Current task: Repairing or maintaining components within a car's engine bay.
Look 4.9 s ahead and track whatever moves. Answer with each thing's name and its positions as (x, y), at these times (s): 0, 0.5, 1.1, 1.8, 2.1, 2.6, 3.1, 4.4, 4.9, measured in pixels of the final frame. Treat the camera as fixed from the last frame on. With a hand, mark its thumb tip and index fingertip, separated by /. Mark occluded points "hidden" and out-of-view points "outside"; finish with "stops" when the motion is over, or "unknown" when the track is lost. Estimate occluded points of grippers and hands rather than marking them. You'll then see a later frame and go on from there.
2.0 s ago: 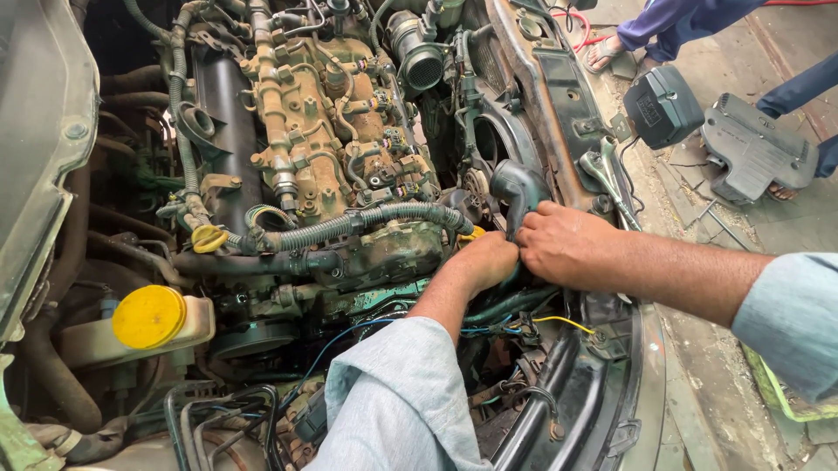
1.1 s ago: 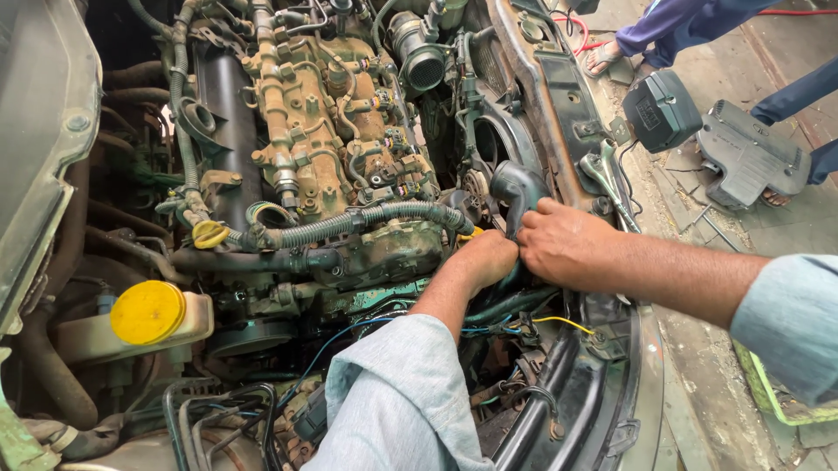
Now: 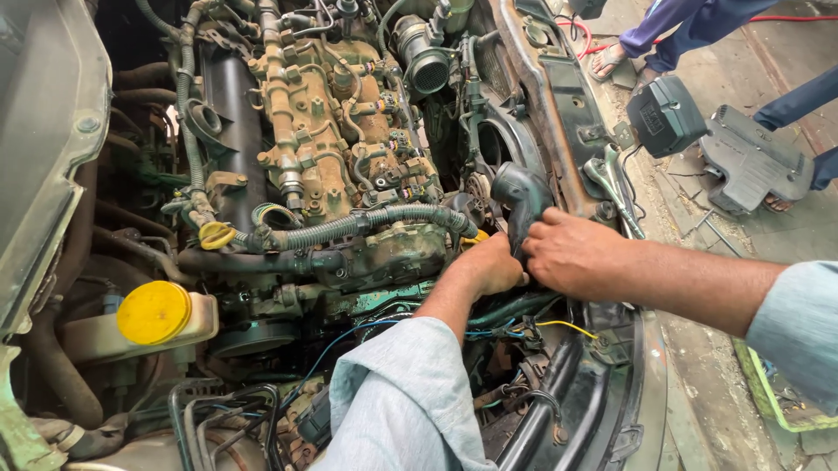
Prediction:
left hand: (523, 280)/(514, 255) (518, 266)/(499, 229) (533, 274)/(530, 263) (532, 266)/(532, 257) (545, 276)/(531, 262) (546, 281)/(530, 262) (549, 272)/(527, 274) stops
right hand: (549, 274)/(551, 268) (554, 281)/(555, 275) (618, 297)/(622, 275) (609, 299)/(623, 289) (603, 297)/(625, 287) (602, 298)/(626, 301) (602, 300)/(626, 292) (585, 313)/(595, 295) (587, 317)/(591, 299)

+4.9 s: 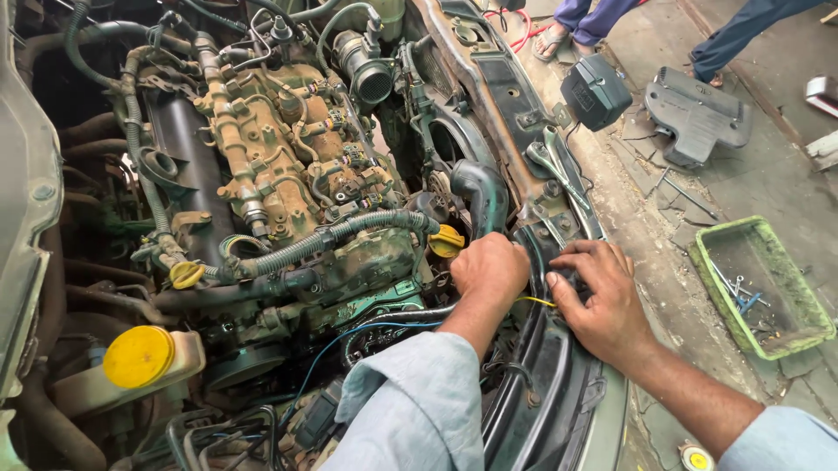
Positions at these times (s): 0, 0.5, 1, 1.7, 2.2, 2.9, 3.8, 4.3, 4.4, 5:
black curved intake pipe: (487, 204) (487, 204) (487, 204) (487, 204) (487, 204) (487, 204) (455, 237) (499, 88) (571, 156) (822, 395)
left hand: (515, 248)/(501, 257) (507, 258)/(497, 260) (513, 253)/(499, 261) (512, 259)/(494, 255) (501, 255)/(497, 252) (527, 232)/(529, 239) (422, 133)/(408, 145) (418, 127)/(407, 144) (422, 134)/(409, 147) (384, 178)/(366, 182)
right hand: (555, 281)/(556, 264) (552, 280)/(555, 262) (553, 278)/(556, 262) (552, 280)/(555, 266) (562, 283)/(567, 271) (531, 249)/(518, 200) (424, 188)/(427, 153) outside unknown

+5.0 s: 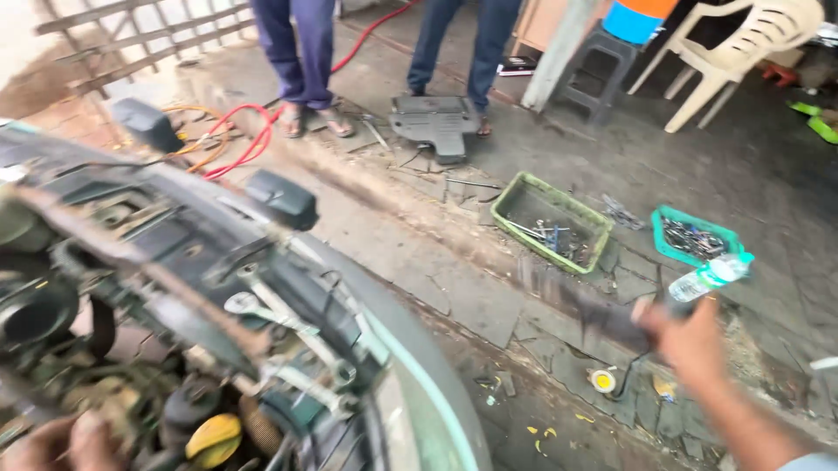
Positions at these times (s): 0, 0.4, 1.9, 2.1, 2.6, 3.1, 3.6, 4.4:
black curved intake pipe: (605, 314) (631, 296) hidden hidden hidden hidden hidden hidden
left hand: (103, 408)/(91, 419) (123, 419)/(110, 433) (53, 469)/(48, 450) (59, 469)/(56, 451) outside/(195, 459) (197, 469)/(208, 456) outside/(211, 463) (18, 448)/(106, 434)
right hand: (637, 316)/(680, 305) (667, 291)/(715, 290) outside outside outside outside outside (184, 444)/(185, 420)

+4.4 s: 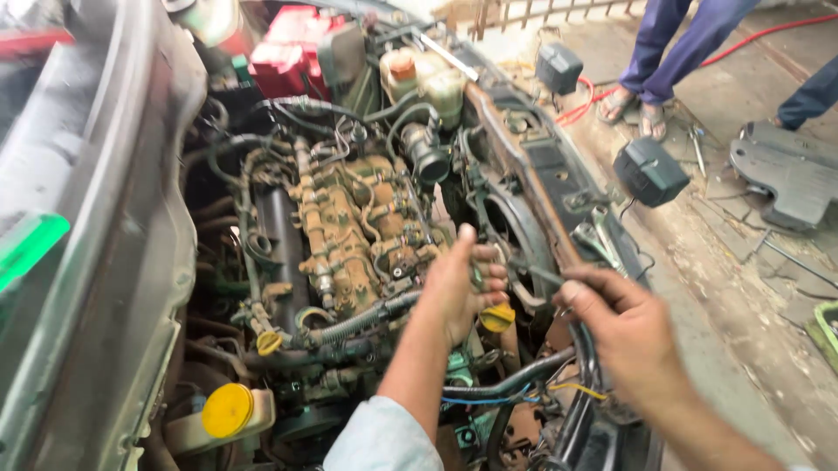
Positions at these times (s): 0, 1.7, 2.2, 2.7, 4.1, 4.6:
long dark bolt: (540, 273) outside outside outside stops
thin blue wire: (478, 400) (478, 400) (478, 400) (478, 400) (478, 400) (427, 411)
black rubber hose: (504, 386) (504, 386) (504, 386) (504, 386) (401, 416) (406, 449)
right hand: (572, 292)/(563, 278) outside outside outside (444, 421)/(431, 396) (459, 431)/(431, 411)

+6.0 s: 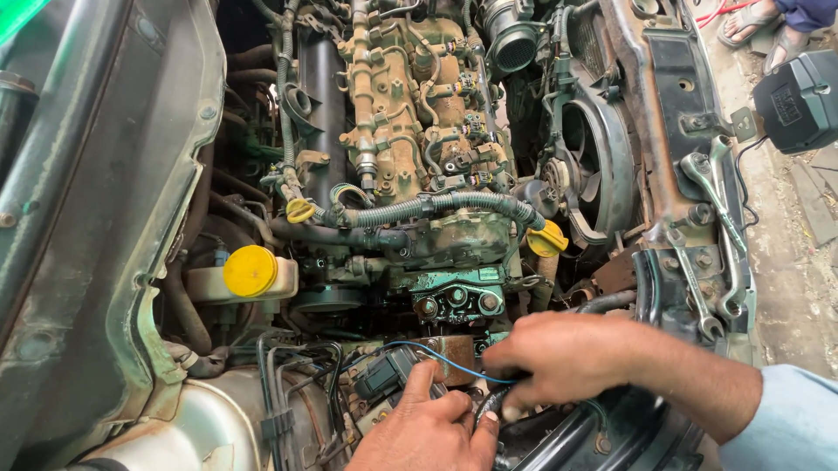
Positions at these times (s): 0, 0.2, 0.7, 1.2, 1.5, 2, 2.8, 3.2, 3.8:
thin blue wire: (448, 361) (453, 356) (461, 361) (462, 372) (467, 355) (457, 344) (459, 301) (485, 295) (476, 287)
black rubber hose: (495, 399) (506, 400) (518, 416) (511, 422) (506, 417) (537, 388) stops
left hand: (483, 436)/(468, 424) (482, 439)/(466, 406) outside/(467, 447) (420, 312)/(431, 289) (377, 273)/(373, 255) (417, 350)/(417, 348) (368, 330)/(376, 327) (372, 326)/(378, 322) (385, 303)/(384, 298)
right hand: (507, 413)/(500, 380) (500, 410)/(504, 373) (524, 416)/(513, 382) (530, 411)/(537, 395) (511, 402)/(512, 385) (500, 367)/(501, 358) (553, 282)/(546, 258) (579, 299)/(572, 280) (554, 299)/(554, 271)

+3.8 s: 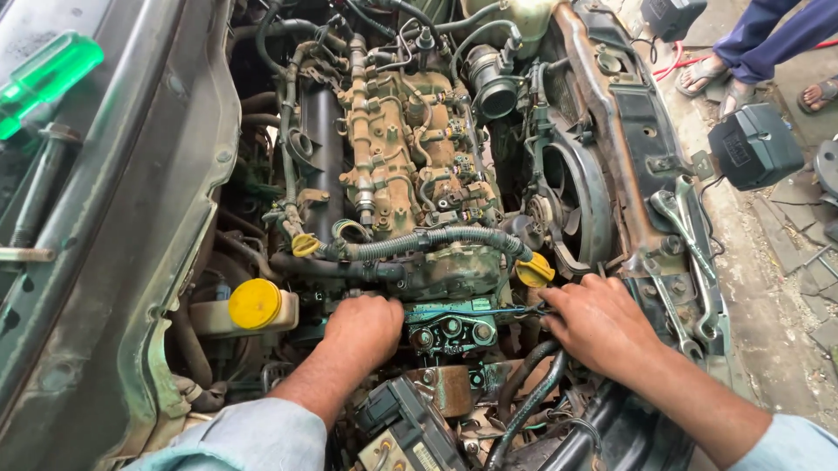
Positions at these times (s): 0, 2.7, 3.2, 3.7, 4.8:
thin blue wire: (471, 313) (457, 357) stops
right hand: (546, 321)/(544, 295) (665, 341)/(673, 328) (667, 353)/(683, 339) (666, 344)/(678, 338) (672, 377)/(664, 352)

